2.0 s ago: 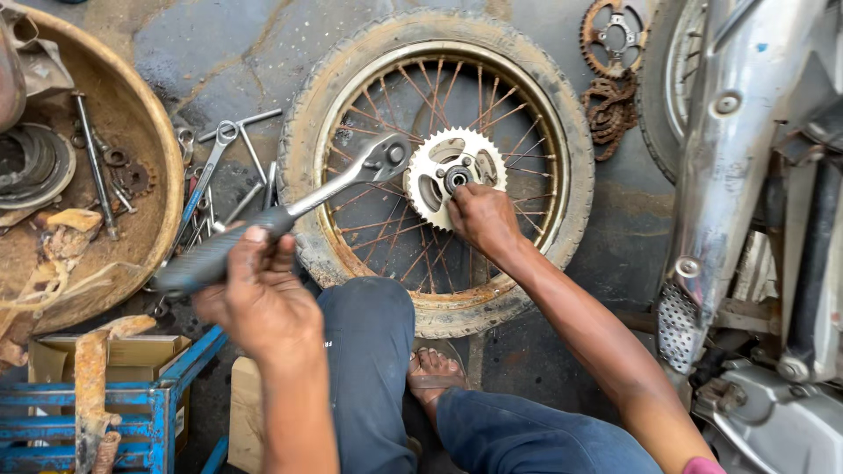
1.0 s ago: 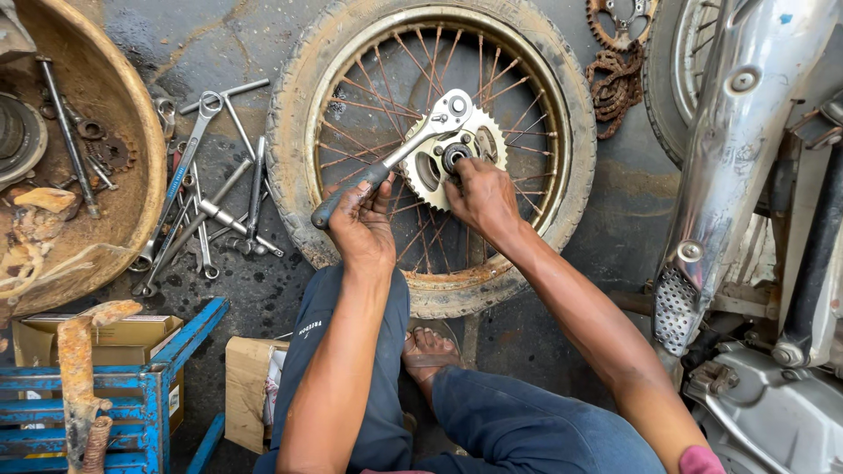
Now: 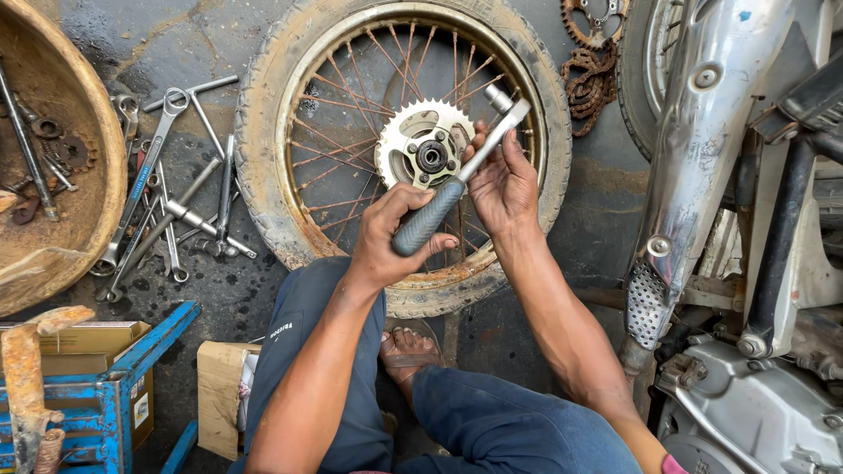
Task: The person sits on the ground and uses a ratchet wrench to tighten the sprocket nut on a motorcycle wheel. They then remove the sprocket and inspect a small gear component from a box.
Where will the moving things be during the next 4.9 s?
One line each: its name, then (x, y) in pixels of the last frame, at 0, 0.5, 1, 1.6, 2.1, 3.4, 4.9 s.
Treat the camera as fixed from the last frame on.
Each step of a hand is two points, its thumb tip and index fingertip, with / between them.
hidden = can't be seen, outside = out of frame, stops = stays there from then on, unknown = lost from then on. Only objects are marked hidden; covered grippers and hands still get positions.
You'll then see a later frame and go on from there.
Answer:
ratchet wrench with grey handle: (464, 174) (529, 222) (467, 182) (464, 131) (423, 197) (393, 210) (462, 115)
left hand: (457, 246)/(433, 205) (446, 283)/(432, 232) (401, 179)/(397, 146) (405, 157)/(401, 120) (390, 156)/(414, 129) (393, 137)/(406, 127) (381, 131)/(378, 109)
right hand: (515, 134)/(498, 129) (579, 194)/(577, 168) (446, 170)/(435, 155) (435, 133)/(413, 116) (415, 173)/(417, 151) (405, 161)/(400, 164) (415, 129)/(417, 118)

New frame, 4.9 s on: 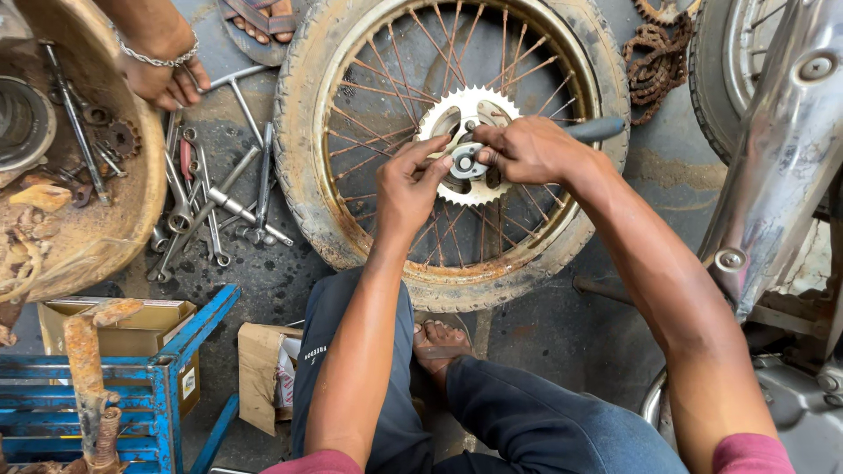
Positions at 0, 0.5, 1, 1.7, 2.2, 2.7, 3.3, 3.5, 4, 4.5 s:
ratchet wrench with grey handle: (537, 144) (539, 152) (540, 153) (558, 190) (555, 209) (547, 198) (533, 194) (532, 189) (520, 176) (514, 198)
left hand: (446, 163)/(444, 139) (453, 174)/(450, 150) (450, 166)/(462, 148) (522, 166)/(508, 168) (524, 184)/(506, 187) (523, 164)/(506, 163) (534, 186)/(498, 179) (539, 184)/(500, 178) (530, 166)/(489, 163) (516, 188)/(476, 183)
right hand: (481, 155)/(481, 139) (484, 162)/(489, 159) (499, 168)/(521, 160) (519, 188)/(540, 176) (542, 215)/(573, 204) (533, 205)/(566, 205) (528, 202)/(551, 213) (527, 198)/(545, 207) (562, 117)/(564, 94) (583, 153)/(590, 119)

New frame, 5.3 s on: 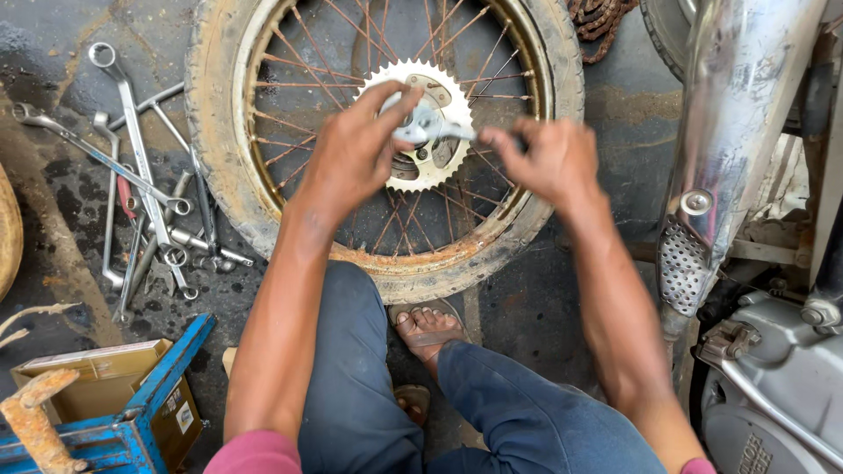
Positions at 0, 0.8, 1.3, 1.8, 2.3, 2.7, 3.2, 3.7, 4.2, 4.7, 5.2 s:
ratchet wrench with grey handle: (477, 134) (480, 76) (488, 112) (490, 65) (481, 109) (474, 134) (431, 128) (448, 109) (459, 77) (427, 74) (499, 80)
left hand: (392, 142)/(419, 93) (416, 115)/(420, 69) (399, 116)/(430, 80) (410, 116)/(416, 70) (387, 110)/(419, 66) (380, 113)/(424, 71) (388, 67)/(369, 71) (401, 51)/(383, 61) (427, 18)/(414, 26) (406, 12)/(384, 8) (458, 23)/(444, 35)
right hand: (486, 138)/(512, 141) (492, 78)/(525, 62) (482, 115)/(524, 122) (493, 21)/(523, 41) (495, 98)/(518, 117) (483, 142)/(513, 131) (441, 146)/(468, 129) (463, 127)/(492, 145) (475, 100)/(498, 116) (441, 97)/(463, 127) (529, 87)/(563, 116)

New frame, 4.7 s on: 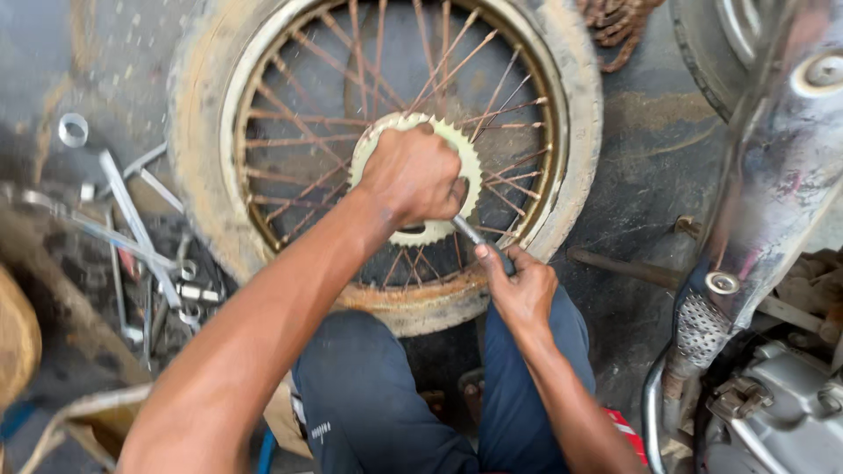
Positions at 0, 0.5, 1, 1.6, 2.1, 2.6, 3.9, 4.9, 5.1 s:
ratchet wrench with grey handle: (470, 234) (550, 285) (579, 264) (601, 245) (595, 241) (555, 322) (567, 285) (478, 328) (555, 282)
left hand: (450, 191)/(427, 183) (513, 251)/(496, 246) (525, 236)/(511, 236) (525, 237)/(509, 252) (524, 239)/(508, 257) (541, 260)/(514, 268) (538, 246)/(516, 254) (525, 229)/(497, 235) (546, 211)/(513, 209)
right hand: (482, 247)/(503, 264) (580, 297)/(608, 298) (618, 244)/(641, 255) (669, 174)/(678, 177) (680, 148)/(679, 169) (598, 329)/(585, 334) (608, 247)/(600, 280) (454, 331)/(459, 355) (558, 297)/(569, 284)

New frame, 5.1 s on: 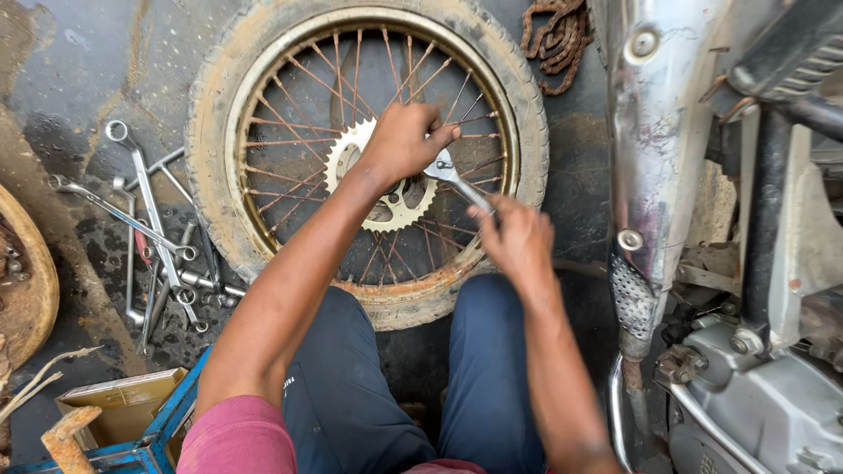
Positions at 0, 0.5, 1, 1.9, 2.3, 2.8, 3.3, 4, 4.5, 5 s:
ratchet wrench with grey handle: (473, 196) (487, 165) (486, 163) (456, 239) (416, 262) (376, 251) (357, 111) (405, 73) (430, 71) (470, 99)
left hand: (456, 132)/(435, 136) (423, 159)/(426, 145) (419, 183)/(422, 163) (465, 317)/(458, 303) (431, 315)/(403, 299) (339, 310)/(314, 297) (380, 115)/(308, 64) (421, 135)/(389, 78) (417, 160)/(408, 104) (427, 173)/(441, 113)
right hand: (475, 207)/(488, 203) (496, 173)/(493, 163) (489, 168)/(483, 159) (452, 248)/(462, 242) (434, 241)/(440, 205) (428, 208)/(400, 175) (396, 190)/(428, 160) (415, 84)/(397, 62) (435, 72)/(437, 71) (457, 100)/(457, 94)

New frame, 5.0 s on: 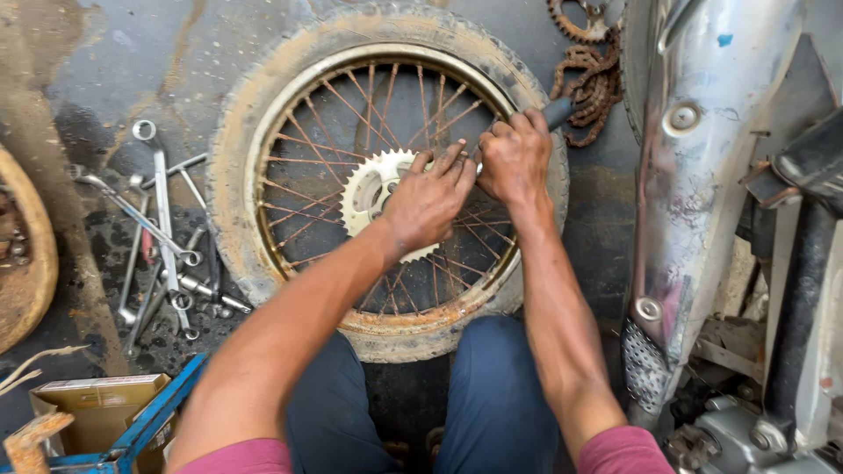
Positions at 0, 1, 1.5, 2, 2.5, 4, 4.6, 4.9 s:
ratchet wrench with grey handle: (498, 151) (513, 170) (514, 203) (504, 211) (509, 210) (464, 235) (448, 230) (417, 202)
left hand: (445, 220)/(467, 162) (492, 196)/(473, 178) (488, 220)/(467, 201) (432, 250)/(444, 209) (420, 249)/(420, 216) (380, 276)/(381, 263) (400, 303)/(398, 292) (389, 282)/(388, 271)
right hand: (483, 150)/(485, 144) (525, 177)/(528, 145) (518, 207)/(538, 189) (534, 207)/(537, 192) (533, 205)/(537, 193) (480, 244)/(490, 219) (467, 225)/(449, 212) (421, 186)/(411, 195)

